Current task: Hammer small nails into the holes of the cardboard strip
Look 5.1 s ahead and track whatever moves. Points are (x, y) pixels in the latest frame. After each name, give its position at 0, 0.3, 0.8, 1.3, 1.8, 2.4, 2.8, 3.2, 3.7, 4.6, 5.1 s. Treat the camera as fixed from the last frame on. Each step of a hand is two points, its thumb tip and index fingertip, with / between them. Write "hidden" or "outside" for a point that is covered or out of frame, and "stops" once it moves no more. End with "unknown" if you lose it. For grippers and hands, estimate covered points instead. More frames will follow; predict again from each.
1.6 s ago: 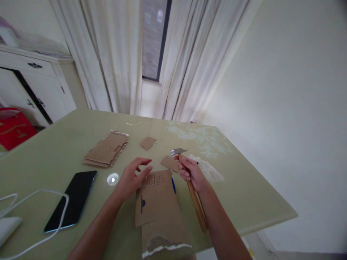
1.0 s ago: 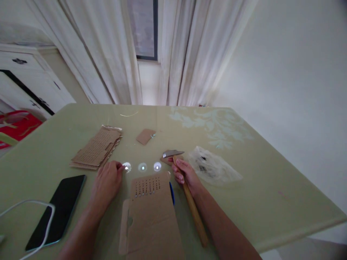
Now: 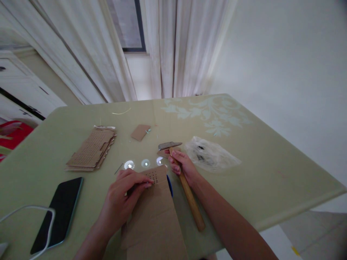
wooden-handled hammer: (184, 181) (184, 181) (183, 180) (178, 174) (165, 175) (193, 188) (198, 202) (194, 174) (178, 168) (178, 174) (173, 173)
perforated cardboard strip: (155, 215) (155, 215) (155, 215) (162, 221) (163, 217) (166, 215) (168, 212) (171, 206) (172, 209) stops
small nail: (152, 183) (153, 184) (155, 184) (160, 181) (160, 179) (160, 177) hidden hidden hidden hidden hidden
left hand: (146, 181)/(151, 182) (147, 182)/(152, 183) (152, 182)/(156, 185) (158, 181)/(160, 183) (157, 179)/(162, 182) (158, 177)/(163, 177) (161, 174)/(165, 173) (163, 175)/(169, 175) (163, 177)/(167, 182) (166, 177)/(171, 176) (166, 176)/(170, 176)
right hand: (171, 152)/(166, 152) (171, 152)/(166, 152) (171, 152)/(166, 152) (171, 182)/(162, 179) (171, 186)/(165, 180) (183, 188)/(187, 188) (177, 208)/(189, 201) (189, 183)/(187, 182) (175, 180)/(173, 173) (174, 185)/(175, 176) (174, 185)/(175, 176)

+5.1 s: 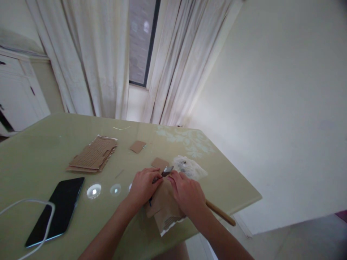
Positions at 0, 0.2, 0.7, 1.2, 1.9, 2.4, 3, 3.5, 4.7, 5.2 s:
wooden-handled hammer: (169, 173) (174, 170) (184, 177) (177, 179) (175, 167) (164, 180) (182, 185) (176, 187) (176, 183) (175, 183)
perforated cardboard strip: (165, 204) (167, 204) (157, 209) (156, 212) (155, 211) (156, 215) (155, 209) stops
small nail: (119, 174) (119, 174) (119, 174) (119, 174) (119, 174) (119, 174) (119, 174) (120, 172) (159, 174) (158, 177)
left hand: (161, 179)/(163, 179) (161, 180)/(163, 178) (154, 190)/(159, 179) (159, 182)/(162, 183) (157, 185)/(159, 187) (160, 191)/(162, 176) (149, 174)/(148, 163) (121, 171)/(120, 174) (155, 176)/(159, 173) (157, 177)/(161, 174)
right hand: (170, 179)/(169, 176) (174, 175)/(171, 174) (182, 180)/(178, 180) (177, 182)/(174, 183) (172, 172)/(169, 173) (167, 182)/(165, 183) (169, 162)/(166, 168) (166, 164)/(160, 166) stops

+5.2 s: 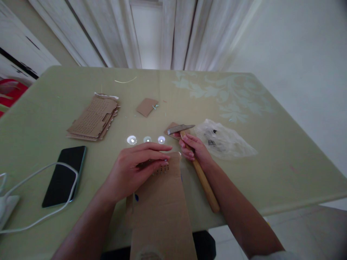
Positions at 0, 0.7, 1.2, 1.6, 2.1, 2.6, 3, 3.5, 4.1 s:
wooden-handled hammer: (196, 165) (197, 164) (197, 165) (197, 164) (196, 165) (211, 200) (212, 194) (211, 194) (214, 198)
perforated cardboard strip: (161, 206) (161, 206) (161, 206) (161, 206) (172, 218) (169, 227) (171, 215) (171, 211) (172, 204)
small nail: (166, 160) (169, 164) (168, 165) (169, 169) (173, 172) (173, 170) (180, 172) (181, 170) (184, 167)
left hand: (164, 160)/(170, 159) (169, 165)/(169, 165) (168, 166)/(168, 168) (167, 168)/(169, 171) (172, 170)/(172, 173) (178, 170)/(171, 167) (180, 168)/(182, 170) (179, 166)/(183, 169) (180, 165)/(185, 168)
right hand: (183, 137)/(176, 136) (183, 137)/(178, 137) (183, 137)/(178, 137) (183, 137)/(177, 137) (182, 136)/(176, 133) (201, 161)/(198, 159) (203, 157)/(198, 152) (203, 160)/(197, 154) (210, 160)/(198, 153)

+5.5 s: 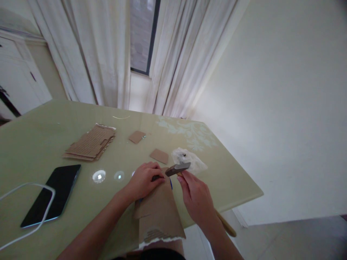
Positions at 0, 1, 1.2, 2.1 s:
wooden-handled hammer: (180, 173) (188, 208) (184, 209) (174, 221)
perforated cardboard strip: (158, 207) (156, 206) (156, 203) (145, 211)
left hand: (164, 180)/(165, 179) (147, 171)/(144, 161) (144, 181)/(140, 173) (138, 184)/(135, 176)
right hand: (179, 177)/(174, 174) (183, 181)/(181, 186) (180, 183)/(178, 188) (170, 190)/(168, 194)

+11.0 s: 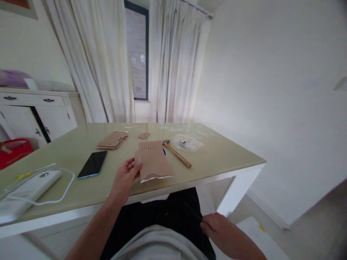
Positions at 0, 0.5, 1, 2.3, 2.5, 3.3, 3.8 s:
perforated cardboard strip: (153, 160) (173, 185) (182, 201) (176, 219) (175, 220) (176, 215) (180, 207)
blue plastic container: (164, 152) (164, 152) (154, 157) stops
left hand: (145, 160)/(139, 158) (157, 184)/(152, 173) (156, 160)/(144, 147) (158, 198)/(164, 201) (158, 200)/(163, 204) (158, 208)/(167, 199) (161, 211)/(168, 210)
right hand: (204, 221)/(206, 235) (193, 175)/(192, 164) (192, 177)/(191, 169) (175, 203)/(177, 181) (174, 206)/(176, 182) (171, 199)/(179, 183) (176, 189)/(183, 184)

